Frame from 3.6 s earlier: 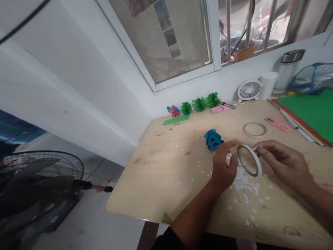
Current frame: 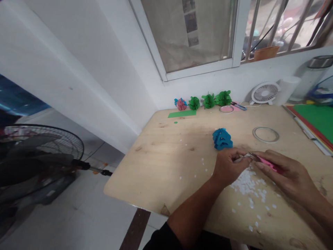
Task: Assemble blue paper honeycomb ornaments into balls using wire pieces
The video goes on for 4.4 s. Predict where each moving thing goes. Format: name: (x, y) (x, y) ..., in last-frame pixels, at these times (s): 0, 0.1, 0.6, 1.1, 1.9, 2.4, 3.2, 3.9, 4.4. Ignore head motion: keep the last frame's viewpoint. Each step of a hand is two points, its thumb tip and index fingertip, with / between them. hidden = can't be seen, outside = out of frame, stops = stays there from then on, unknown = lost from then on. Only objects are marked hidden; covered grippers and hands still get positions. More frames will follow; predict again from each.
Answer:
pink thread snips: (264, 162) (264, 162) (263, 162) (260, 160) (261, 160) (260, 158) (259, 158) (267, 160) (272, 161)
right hand: (255, 163)/(246, 155) (255, 163)/(246, 154) (255, 162)/(248, 157) (252, 161)/(251, 159) (252, 160)/(254, 159) (252, 158)/(253, 157) (252, 160)/(249, 156) (254, 159)/(253, 156) (254, 160)/(254, 162)

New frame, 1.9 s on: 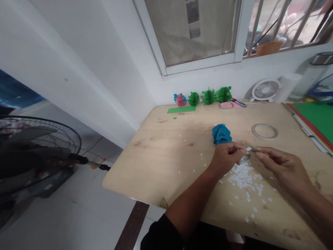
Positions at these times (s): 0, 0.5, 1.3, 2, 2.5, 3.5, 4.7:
white double-sided tape roll: (243, 156) (243, 156) (244, 155) (244, 155) (246, 156) (253, 160) (245, 155)
left hand: (251, 150)/(248, 154) (250, 148)/(246, 153) (253, 151)/(249, 155) (253, 153)/(250, 156) (256, 155)/(252, 153) (260, 159)/(253, 160) (252, 151)/(247, 154)

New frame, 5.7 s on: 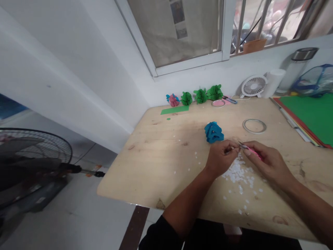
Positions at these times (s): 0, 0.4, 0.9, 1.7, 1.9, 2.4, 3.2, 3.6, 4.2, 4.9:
left hand: (240, 150)/(239, 153) (240, 150)/(239, 153) (239, 147)/(237, 151) (240, 150)/(241, 154) (239, 150)/(240, 154) (238, 148)/(238, 151) (240, 147)/(238, 150) (240, 148)/(238, 150) (239, 147)/(238, 150) (237, 144)/(235, 147)

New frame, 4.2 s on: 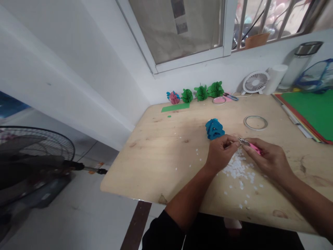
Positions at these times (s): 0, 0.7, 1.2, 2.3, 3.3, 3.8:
right hand: (243, 147)/(239, 144) (243, 146)/(237, 141) (241, 148)/(235, 143) (242, 147)/(237, 148) (244, 145)/(241, 155) (242, 147)/(237, 151)

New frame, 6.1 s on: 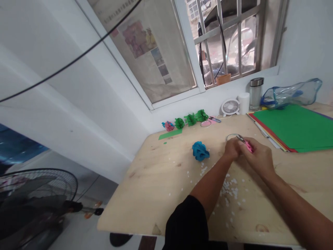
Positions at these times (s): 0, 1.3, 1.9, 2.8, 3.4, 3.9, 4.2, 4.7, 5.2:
pink thread snips: (247, 144) (230, 157) (229, 158) (228, 161) (228, 161) (242, 151) (246, 150) (247, 154) (250, 154)
small white tape piece: hidden (217, 154) (216, 154) (215, 156) (214, 156) (213, 156) (214, 156) (216, 157) (221, 159)
right hand: (240, 142)/(239, 140) (224, 157)/(225, 153) (223, 158)/(223, 154) (221, 160)/(221, 155) (222, 160)/(221, 155) (235, 150)/(236, 148) (239, 149)/(243, 151) (231, 151)/(230, 149) (222, 158)/(223, 161)

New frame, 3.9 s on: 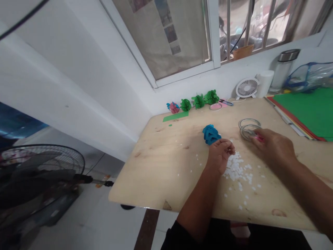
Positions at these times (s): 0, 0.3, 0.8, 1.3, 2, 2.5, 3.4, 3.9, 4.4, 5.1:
pink thread snips: (258, 138) (261, 137) (266, 141) (269, 141) stops
blue paper honeycomb ornament: (211, 135) (211, 135) (211, 135) (211, 135) (211, 135) (211, 135) (211, 134) (210, 139) (210, 173) (213, 183)
small white tape piece: (231, 141) (232, 141) (233, 142) (238, 145) (242, 141) (241, 141) (237, 142) (235, 144) (224, 164) (226, 176)
left hand: (232, 142)/(229, 145) (233, 143)/(229, 146) (234, 143)/(232, 147) (239, 146)/(236, 149) (237, 147)/(235, 148) (215, 135)/(213, 137) (208, 140)/(202, 130) (206, 137)/(201, 126) (211, 163)/(210, 143) (216, 173)/(221, 153)
right hand: (252, 136)/(253, 134) (255, 136)/(259, 137) (250, 136)/(248, 134) (240, 144)/(239, 147) (238, 143)/(243, 147) (238, 142)/(241, 146) (236, 144)/(238, 149) (235, 146)/(236, 150) (227, 165)/(229, 167) (230, 180)/(228, 183)

